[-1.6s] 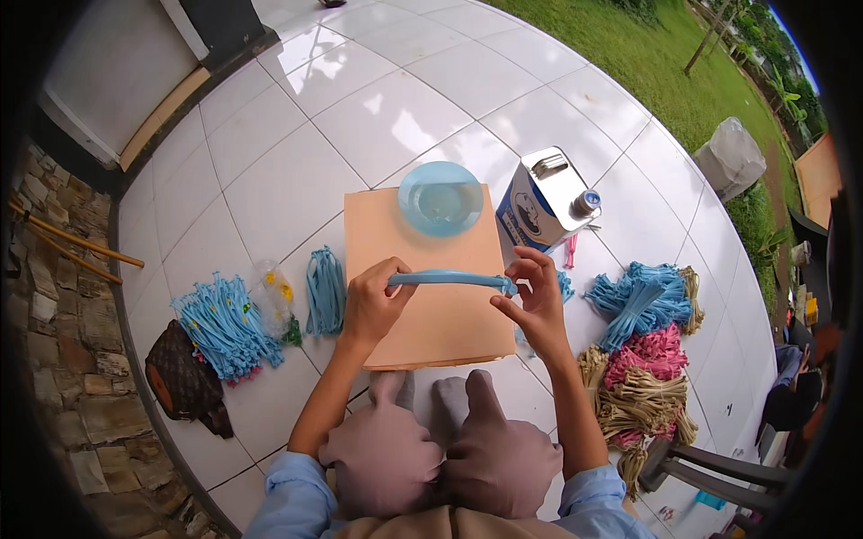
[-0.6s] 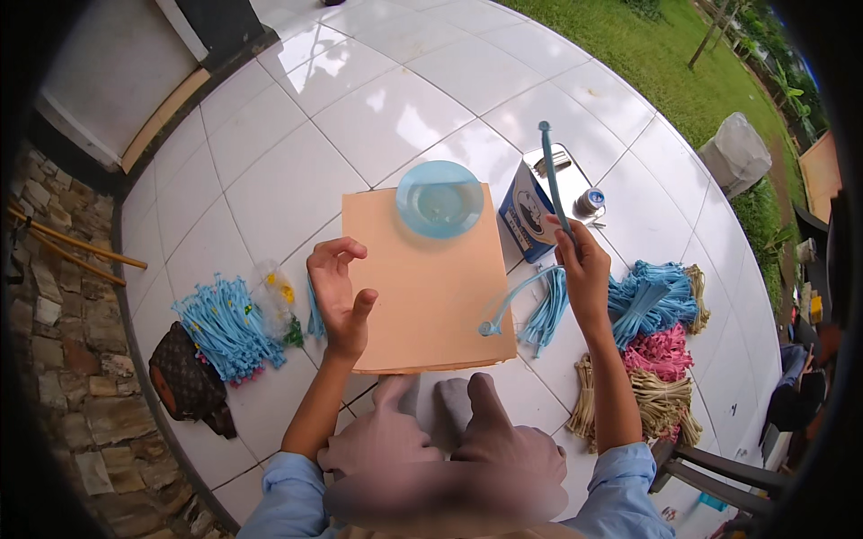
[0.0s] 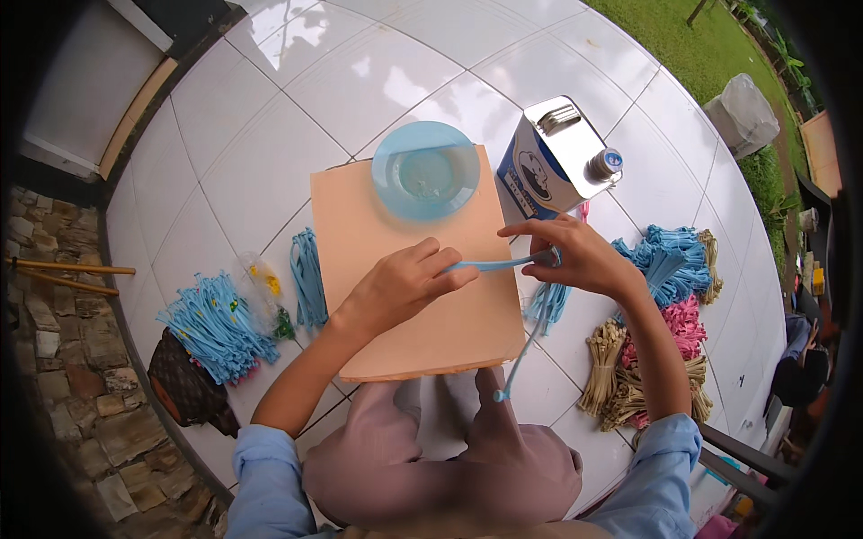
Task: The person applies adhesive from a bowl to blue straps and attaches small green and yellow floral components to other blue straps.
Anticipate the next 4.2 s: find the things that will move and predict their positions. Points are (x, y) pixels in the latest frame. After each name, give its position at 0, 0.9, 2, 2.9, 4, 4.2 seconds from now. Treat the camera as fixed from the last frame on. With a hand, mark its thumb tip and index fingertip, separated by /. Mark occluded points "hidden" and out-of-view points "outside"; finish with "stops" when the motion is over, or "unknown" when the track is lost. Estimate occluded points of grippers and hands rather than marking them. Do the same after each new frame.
light blue V-shaped sandal strap: (519, 261) (497, 229) stops
left hand: (443, 284)/(469, 272) (428, 271)/(456, 235) (417, 257)/(459, 236) (417, 257)/(461, 236) (426, 260)/(462, 236) (425, 263)/(459, 236)
right hand: (530, 273)/(508, 235) (514, 242)/(517, 204) (506, 215)/(525, 203) (483, 247)/(546, 199) (521, 268)/(521, 214) (521, 270)/(508, 221)

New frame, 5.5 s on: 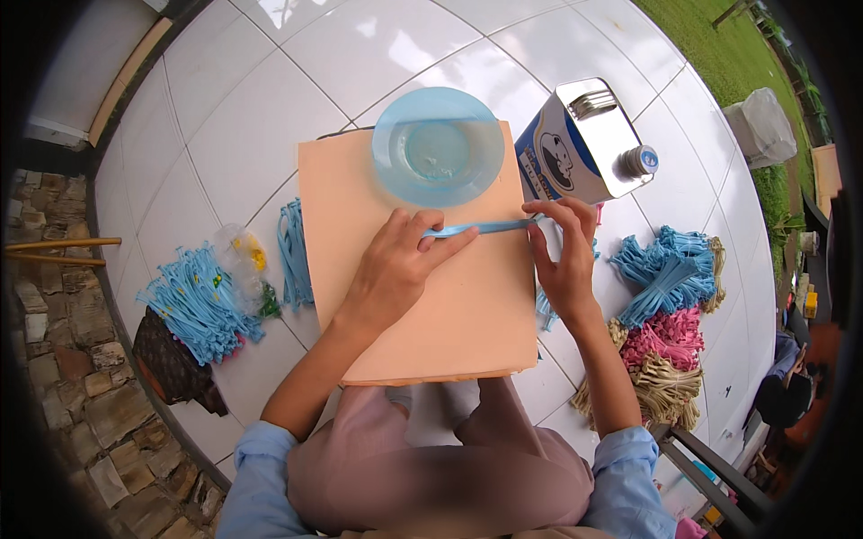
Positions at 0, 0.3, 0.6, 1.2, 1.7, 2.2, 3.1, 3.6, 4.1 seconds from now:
light blue V-shaped sandal strap: (507, 225) (480, 230) (467, 231) (504, 226) (507, 226) (515, 225) (541, 309) (686, 308) (82, 231)
left hand: (423, 251)/(472, 234) (434, 249)/(472, 232) (434, 252)/(465, 238) (428, 252)/(478, 229) (430, 253)/(479, 229) (439, 258)/(478, 232) (487, 339)/(520, 323) (564, 351)/(574, 343) (128, 322)/(127, 316)
right hand: (543, 229)/(541, 199) (502, 212)/(473, 176) (471, 204)/(467, 179) (518, 261)/(510, 234) unknown

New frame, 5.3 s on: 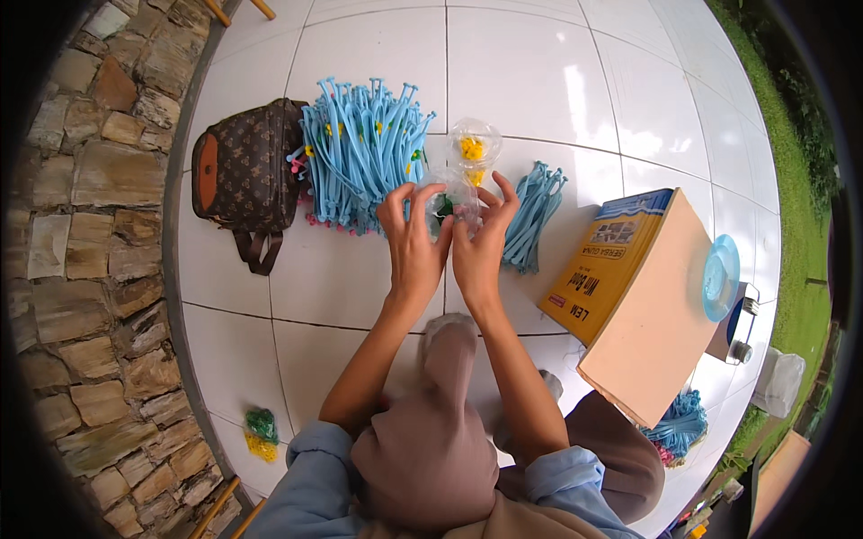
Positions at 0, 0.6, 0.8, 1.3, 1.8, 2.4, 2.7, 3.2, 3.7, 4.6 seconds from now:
clear plastic bag of green flowers: (450, 208) (709, 373) (693, 360) (674, 339) (677, 338) (676, 352) (712, 457) stops
bunch of small green flowers: hidden hidden hidden hidden hidden (698, 338) (750, 392) (777, 408) (706, 324) (725, 372)
left hand: (444, 219)/(440, 188) (684, 309)/(719, 303) (664, 314)/(698, 306) (638, 311)/(673, 299) (645, 316)/(674, 292) (642, 314)/(670, 293) (733, 371)/(730, 346) (767, 379)/(768, 360) (702, 330)/(701, 312) (727, 347)/(721, 336)
right hand: (465, 224)/(498, 177) (715, 357)/(763, 337) (696, 355)/(735, 332) (665, 338)/(697, 307) (656, 333)/(687, 294) (684, 339)/(725, 320) (730, 382)/(772, 384) (765, 390)/(796, 380) (694, 339)/(721, 324) (720, 360)/(757, 335)

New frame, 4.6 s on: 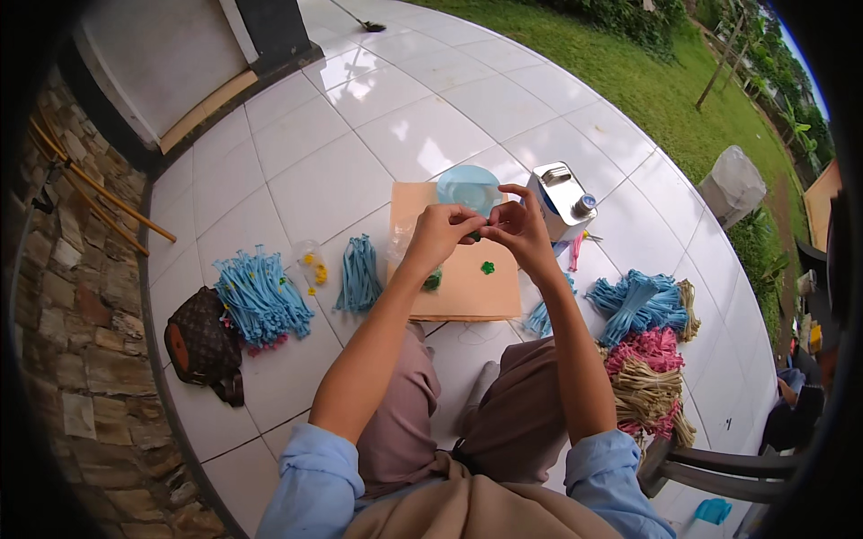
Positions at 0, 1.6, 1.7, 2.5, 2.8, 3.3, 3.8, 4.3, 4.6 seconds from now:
clear plastic bag of green flowers: (423, 272) (423, 272) (423, 272) (423, 272) (423, 272) (423, 272) (423, 272) (432, 267) (328, 223)
bunch of small green flowers: (479, 230) (470, 234) (471, 235) (484, 230) (490, 251) stops
left hand: (480, 218)/(481, 219) (467, 231)/(468, 224) (467, 231)/(468, 225) (480, 227)/(477, 220) (465, 234)/(461, 227) (468, 245)/(467, 239) (406, 189)/(400, 189) (425, 256)/(416, 225) (345, 242)/(340, 204)
right hand: (484, 229)/(502, 186) (489, 243)/(490, 221) (493, 245)/(494, 224) (491, 230)/(491, 209) (491, 237)/(490, 213) (493, 237)/(482, 219) (518, 185)/(521, 171) (422, 236)/(434, 198) (362, 230)/(360, 184)

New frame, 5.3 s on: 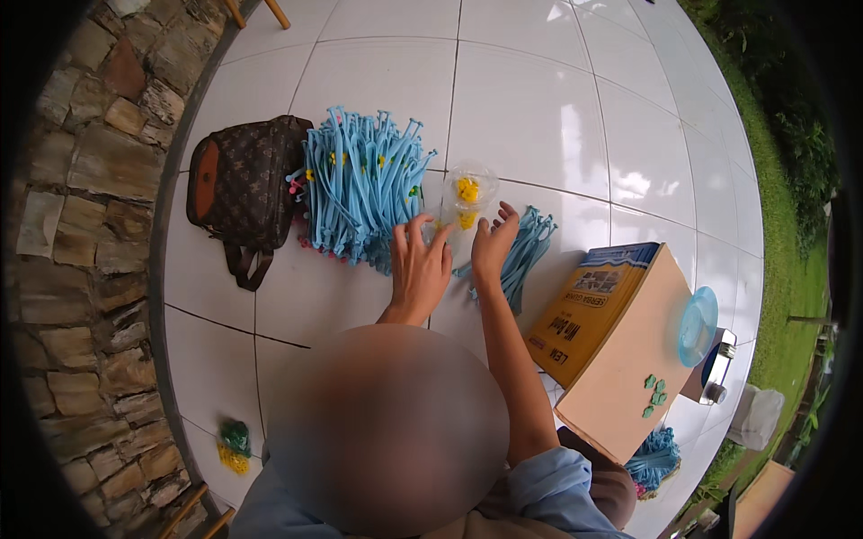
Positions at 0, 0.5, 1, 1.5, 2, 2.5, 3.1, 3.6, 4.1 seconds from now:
clear plastic bag of green flowers: (502, 283) (438, 269) stops
clear plastic bag of yellow flowers: (468, 194) (471, 175) (699, 326) (629, 365) (618, 358) (623, 365) (645, 351) (658, 391) (658, 391)
bunch of small yellow flowers: hidden hidden hidden hidden hidden (650, 362) (676, 380) (694, 432) (695, 441)
left hand: (444, 250)/(447, 222) (465, 194)/(468, 172) (664, 332)/(703, 290) (626, 339)/(654, 311) (613, 308)/(629, 281) (625, 311)/(624, 291) (639, 320)/(645, 283) (678, 423)/(691, 409) (681, 418)/(691, 410)
right hand: (478, 225)/(499, 203) (475, 192)/(486, 165) (679, 338)/(721, 301) (638, 361)/(659, 344) (653, 350)/(660, 340) (647, 345)/(659, 334) (672, 362)/(697, 354) (685, 415)/(707, 406) (690, 433)/(708, 424)

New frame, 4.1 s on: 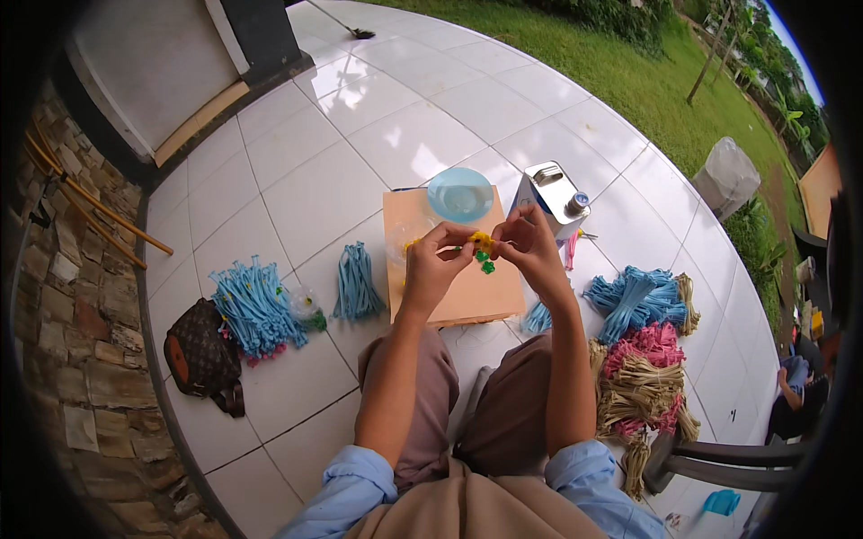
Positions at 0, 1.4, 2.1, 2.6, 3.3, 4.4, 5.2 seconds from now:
clear plastic bag of yellow flowers: (406, 249) (406, 249) (406, 249) (406, 249) (413, 247) (414, 267) (409, 262)
bunch of small yellow flowers: (481, 240) (442, 240) (458, 253) (467, 272) stops
left hand: (469, 245)/(470, 233) (443, 238)/(442, 239) (463, 256)/(457, 244) (457, 261)/(455, 257) (428, 235)/(415, 227) (413, 247)/(405, 231) (405, 245)/(386, 230)
right hand: (494, 243)/(509, 222) (472, 255)/(477, 233) (465, 241)/(468, 230) (480, 268)/(479, 253) (469, 235)/(467, 222) (417, 250)/(428, 222) (455, 238)/(463, 219)

